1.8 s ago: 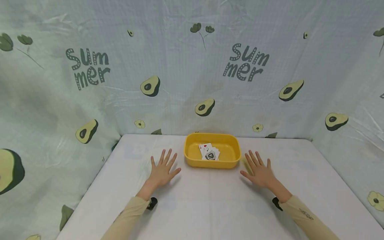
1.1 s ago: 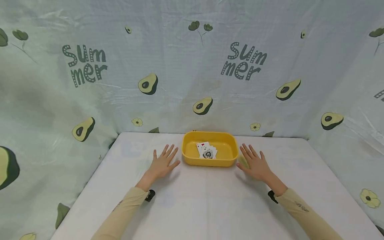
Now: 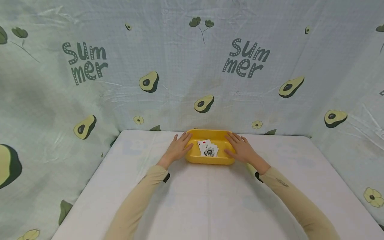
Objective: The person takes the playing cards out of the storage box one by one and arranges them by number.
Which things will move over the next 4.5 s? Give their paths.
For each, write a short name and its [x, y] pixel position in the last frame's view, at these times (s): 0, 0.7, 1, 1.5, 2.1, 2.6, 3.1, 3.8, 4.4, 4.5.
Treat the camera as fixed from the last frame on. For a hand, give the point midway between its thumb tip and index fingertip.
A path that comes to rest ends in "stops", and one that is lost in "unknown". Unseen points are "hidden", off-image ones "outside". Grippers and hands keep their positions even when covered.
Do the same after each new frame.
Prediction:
ace of spades playing card: [209, 152] [209, 152] [209, 152] [209, 151] [210, 150] [211, 149] [213, 149] [215, 148] [218, 144] [218, 144]
right hand: [222, 143] [210, 144] [207, 149] [206, 152] [207, 151] [208, 152] [210, 151] [211, 150] [214, 146] [215, 145]

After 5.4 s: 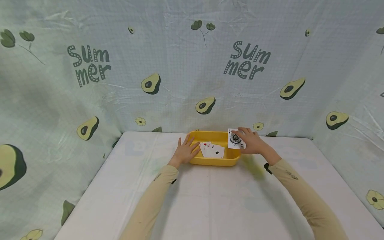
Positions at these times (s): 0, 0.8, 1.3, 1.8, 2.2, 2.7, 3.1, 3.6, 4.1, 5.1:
ace of spades playing card: [235, 139] [253, 138] [257, 142] [256, 146] [253, 148] stops
right hand: [233, 141] [250, 139] [256, 142] [254, 146] [252, 148] [252, 150] [252, 149] [252, 149] [252, 146] [230, 143]

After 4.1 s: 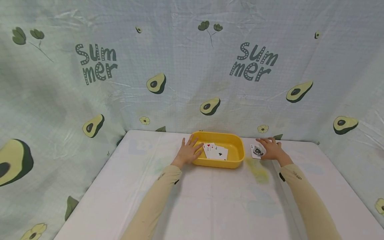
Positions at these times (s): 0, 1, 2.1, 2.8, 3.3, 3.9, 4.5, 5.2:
ace of clubs playing card: [220, 153] [220, 153] [220, 153] [221, 153] [221, 153] [220, 151] [222, 148] [229, 145]
right hand: [256, 148] [234, 145] [219, 155] [219, 156] [219, 156] [217, 154] [218, 151] [224, 147]

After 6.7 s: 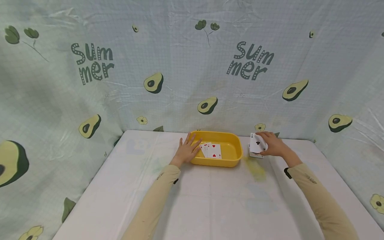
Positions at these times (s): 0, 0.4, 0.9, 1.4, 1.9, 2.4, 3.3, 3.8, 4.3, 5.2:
ace of clubs playing card: [258, 143] [266, 144] [272, 146] [273, 150] stops
right hand: [256, 144] [264, 144] [270, 147] [271, 150] [271, 151] [272, 151] [268, 149] [252, 144] [238, 144] [222, 147]

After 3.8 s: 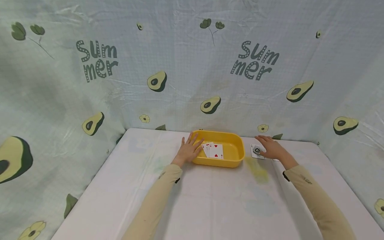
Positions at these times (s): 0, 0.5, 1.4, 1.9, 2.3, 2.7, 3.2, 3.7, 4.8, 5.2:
two of hearts playing card: [216, 151] [216, 151] [216, 151] [216, 151] [216, 151] [216, 151] [217, 152] [218, 151] [221, 148] [223, 145]
right hand: [255, 145] [241, 144] [225, 147] [216, 152] [216, 154] [217, 154] [217, 154] [218, 151] [220, 148] [223, 146]

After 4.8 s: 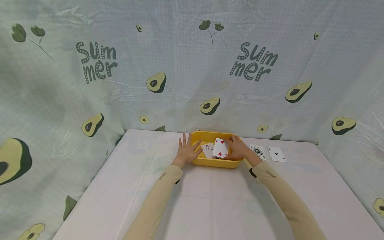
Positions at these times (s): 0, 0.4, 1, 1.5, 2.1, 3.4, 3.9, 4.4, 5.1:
two of hearts playing card: [221, 149] [223, 145] [233, 147] [241, 152] [249, 160] [259, 167] stops
right hand: [220, 149] [223, 147] [234, 148] [242, 153] [250, 162] [260, 168] [259, 170] [259, 171] [259, 167]

